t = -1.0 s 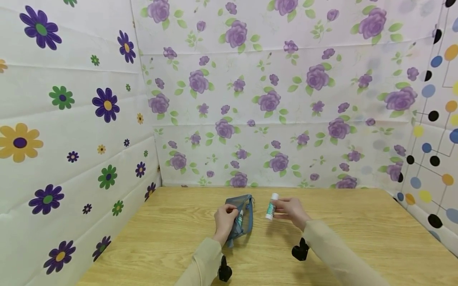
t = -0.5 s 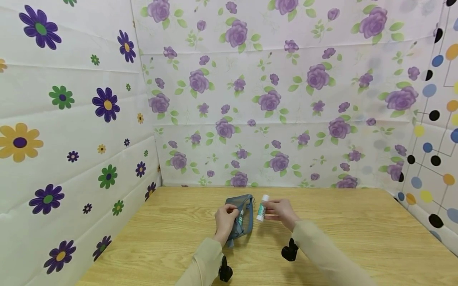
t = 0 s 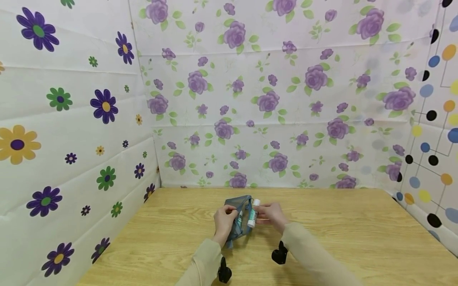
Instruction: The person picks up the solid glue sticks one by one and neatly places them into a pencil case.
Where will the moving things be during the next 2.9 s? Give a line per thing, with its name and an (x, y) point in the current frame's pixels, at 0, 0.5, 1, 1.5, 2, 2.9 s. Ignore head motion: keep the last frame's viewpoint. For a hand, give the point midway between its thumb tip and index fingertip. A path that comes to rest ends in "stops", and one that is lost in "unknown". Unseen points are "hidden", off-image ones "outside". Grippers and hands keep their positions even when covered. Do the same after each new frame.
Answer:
white and green glue stick: (254, 213) (251, 215) (248, 217) (247, 220) stops
right hand: (252, 205) (249, 208) (246, 210) (245, 212) (243, 213) unknown

